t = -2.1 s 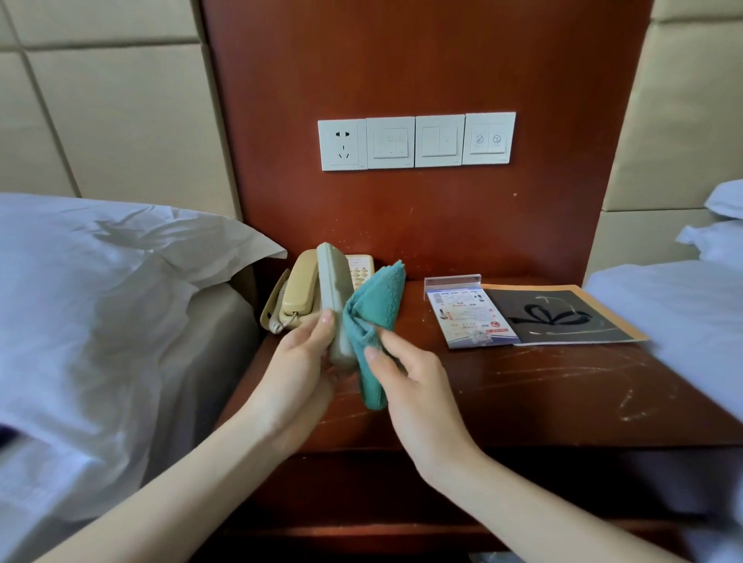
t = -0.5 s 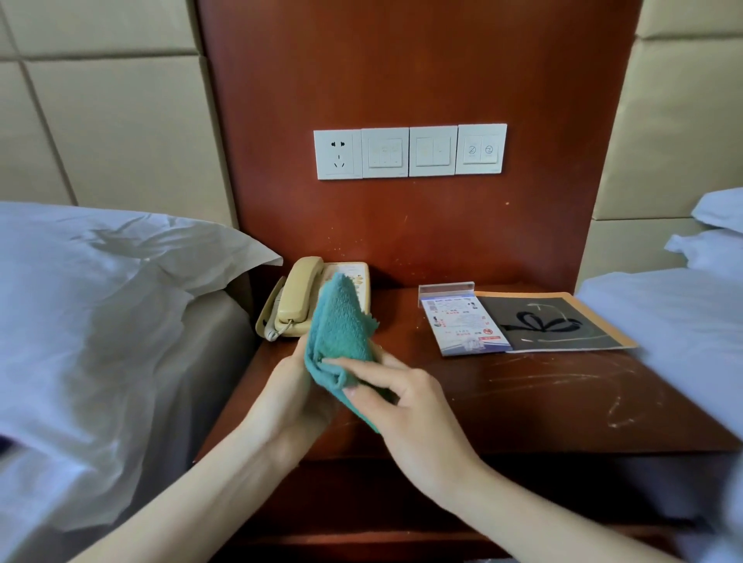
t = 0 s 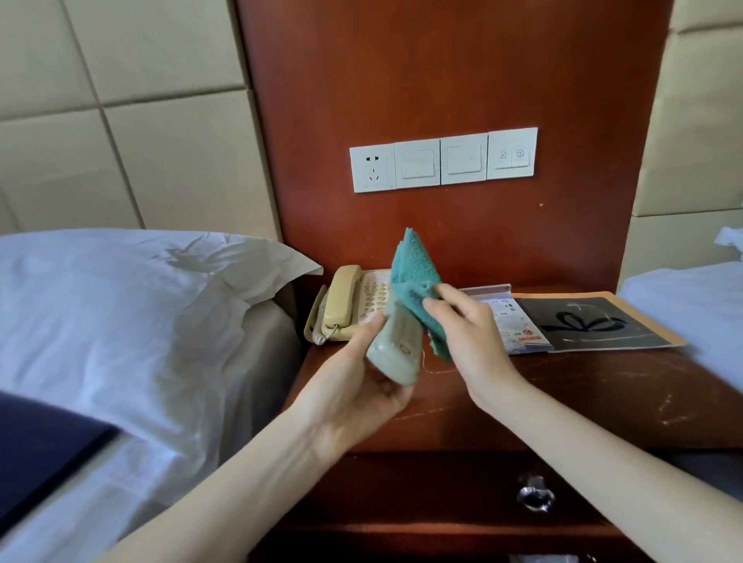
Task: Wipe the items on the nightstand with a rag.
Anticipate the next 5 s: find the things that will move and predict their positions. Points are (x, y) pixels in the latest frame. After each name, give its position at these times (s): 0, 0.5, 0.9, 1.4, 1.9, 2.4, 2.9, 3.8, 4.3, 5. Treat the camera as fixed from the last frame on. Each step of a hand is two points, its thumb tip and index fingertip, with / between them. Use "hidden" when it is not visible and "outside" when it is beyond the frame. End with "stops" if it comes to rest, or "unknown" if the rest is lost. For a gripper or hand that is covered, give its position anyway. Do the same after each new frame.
teal cleaning rag: (416, 282) (381, 324) (292, 336) (210, 344) (202, 358) (266, 345) (444, 327) (655, 325) (639, 307) (546, 288)
light grey remote control: hidden (303, 311) (105, 348) outside outside outside outside hidden hidden hidden
acrylic sign holder with printed card: (511, 322) (511, 322) (511, 322) (511, 322) (511, 322) (511, 322) (511, 322) (511, 322) (490, 328) (503, 335)
right hand: (423, 298)/(409, 283) (389, 307)/(369, 301) (295, 320)/(276, 319) (217, 327)/(191, 327) (207, 344)/(188, 336) (269, 334)/(252, 319) (424, 343)/(427, 309) (650, 326)/(643, 301) (641, 309)/(631, 288) (549, 313)/(550, 276)

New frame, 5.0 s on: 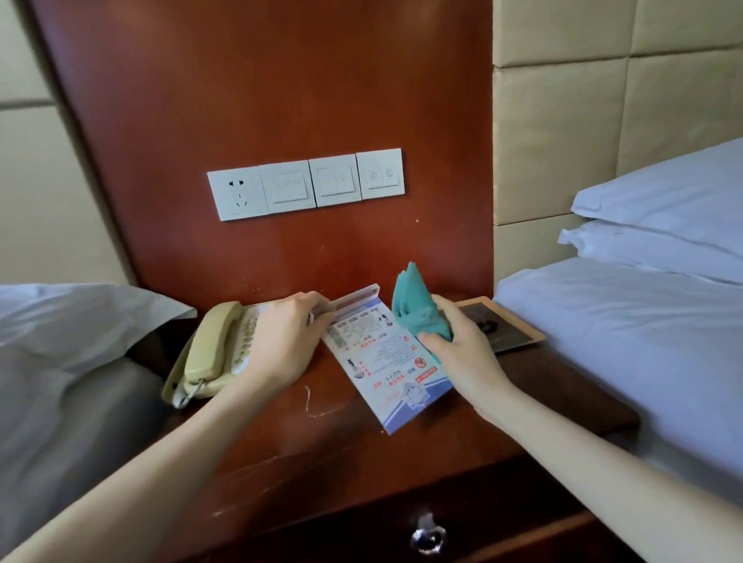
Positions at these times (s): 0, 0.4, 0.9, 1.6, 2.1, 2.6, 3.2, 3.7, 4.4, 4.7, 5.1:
teal cleaning rag: (417, 305) (314, 354) (252, 416) (233, 419) (220, 424) (289, 344) (374, 305) (382, 321) (311, 310) (316, 290) (272, 325)
acrylic sign holder with printed card: (383, 360) (303, 402) (259, 425) (234, 366) (203, 365) (245, 370) (301, 337) (304, 338) (274, 353) (273, 344) (295, 349)
left hand: (330, 310)/(333, 310) (238, 352)/(233, 350) (207, 380)/(213, 372) (171, 355)/(172, 354) (140, 349)/(141, 353) (176, 366)/(179, 368) (198, 342)/(234, 397) (244, 369)/(248, 361) (236, 364)/(249, 358) (235, 359)/(242, 349) (237, 368)/(251, 359)
right hand: (422, 331)/(420, 292) (333, 376)/(316, 329) (264, 465)/(207, 420) (274, 450)/(205, 423) (258, 461)/(196, 424) (307, 356)/(280, 343) (356, 287)/(348, 281) (369, 305)/(366, 301) (321, 357)/(291, 301) (313, 327)/(315, 271) (271, 393)/(233, 323)

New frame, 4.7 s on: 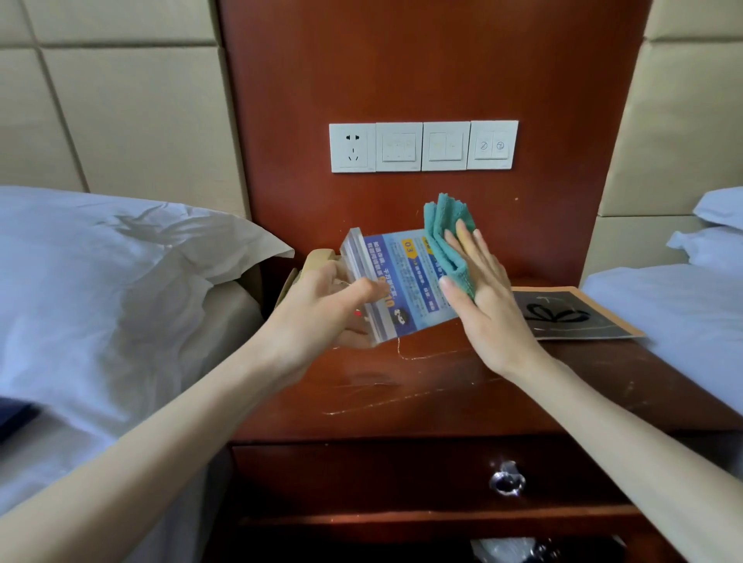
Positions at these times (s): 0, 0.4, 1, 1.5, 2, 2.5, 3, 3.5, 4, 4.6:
teal cleaning rag: (448, 241) (414, 263) (413, 288) (485, 278) (474, 315) (469, 289) (368, 281) (241, 281) (223, 306) (239, 304)
acrylic sign holder with printed card: (406, 282) (424, 289) (405, 273) (420, 294) (404, 293) (354, 258) (204, 246) (40, 332) outside outside
left hand: (385, 285)/(379, 280) (385, 293)/(384, 291) (370, 290)/(375, 295) (388, 295)/(386, 292) (370, 294)/(367, 282) (318, 261)/(314, 247) (134, 233)/(153, 246) unknown
right hand: (442, 273)/(447, 224) (403, 321)/(380, 256) (429, 341)/(390, 289) (479, 281)/(463, 264) (465, 295)/(453, 295) (472, 283)/(474, 275) (374, 268)/(372, 261) (242, 266)/(245, 259) (223, 288)/(219, 282) (239, 285)/(233, 276)

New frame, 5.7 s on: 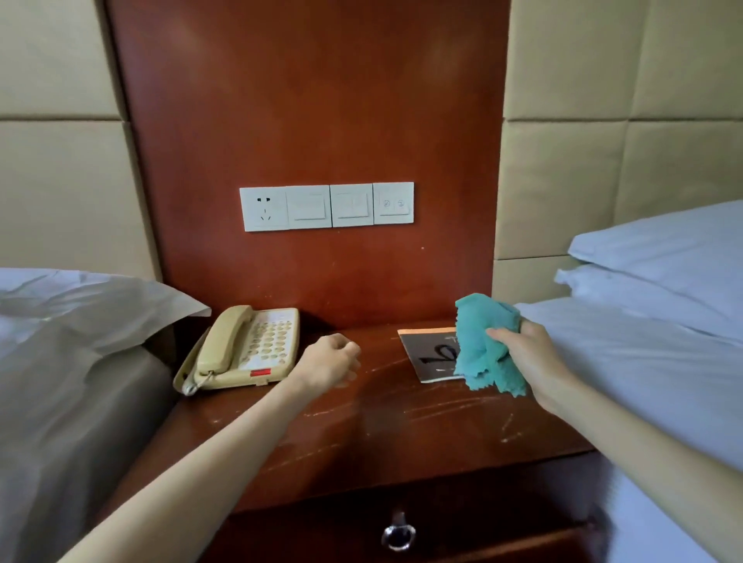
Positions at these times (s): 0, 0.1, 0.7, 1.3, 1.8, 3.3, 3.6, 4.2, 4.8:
teal cleaning rag: (486, 344) (509, 343) (552, 353) (556, 348) (508, 313) (256, 360) (291, 346) (299, 347) (276, 366)
dark grey booklet with orange border: (432, 353) (432, 353) (447, 355) (449, 347) (424, 327) (293, 309) (290, 295) (267, 316) (251, 306)
left hand: (352, 345)/(359, 353) (378, 348)/(383, 354) (440, 370)/(413, 358) (420, 352)/(423, 354) (375, 338)/(380, 332) (200, 357)/(203, 353) (192, 346)/(199, 339) (182, 335)/(198, 322) (205, 355)/(214, 326)
right hand: (488, 326)/(488, 316) (510, 326)/(510, 317) (552, 338)/(549, 328) (557, 334)/(554, 324) (513, 299)/(514, 289) (246, 411)/(212, 359) (291, 392)/(260, 343) (318, 353)/(280, 341) (286, 414)/(270, 364)

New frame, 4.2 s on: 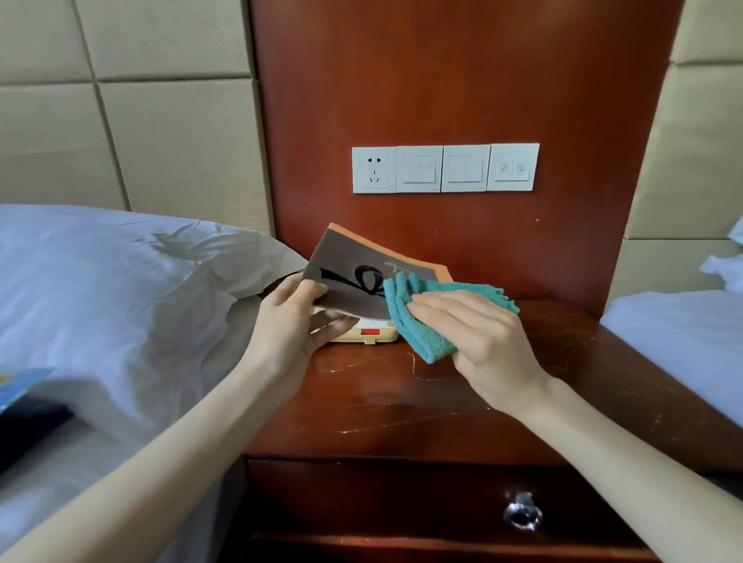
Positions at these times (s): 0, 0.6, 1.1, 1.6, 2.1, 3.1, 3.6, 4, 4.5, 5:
teal cleaning rag: (435, 311) (410, 328) (450, 284) (439, 289) (415, 333) (410, 274) (408, 310) (458, 315) (513, 261) (531, 302)
dark grey booklet with orange border: (374, 279) (361, 267) (381, 298) (397, 322) (372, 296) (427, 348) (400, 329) (387, 318) (446, 292) (423, 317)
left hand: (324, 288)/(337, 276) (344, 309)/(355, 281) (357, 328)/(368, 289) (366, 346)/(381, 305) (341, 324)/(351, 287) (381, 356)/(402, 310) (361, 341)/(378, 302) (354, 338)/(373, 299) (362, 341)/(420, 289) (349, 320)/(366, 260)
right hand: (454, 320)/(417, 304) (419, 376)/(406, 324) (450, 286)/(438, 258) (455, 308)/(435, 269) (440, 360)/(397, 314) (434, 298)/(404, 253) (446, 328)/(396, 293) (490, 330)/(455, 297) (538, 219)/(485, 222) (498, 300)/(492, 282)

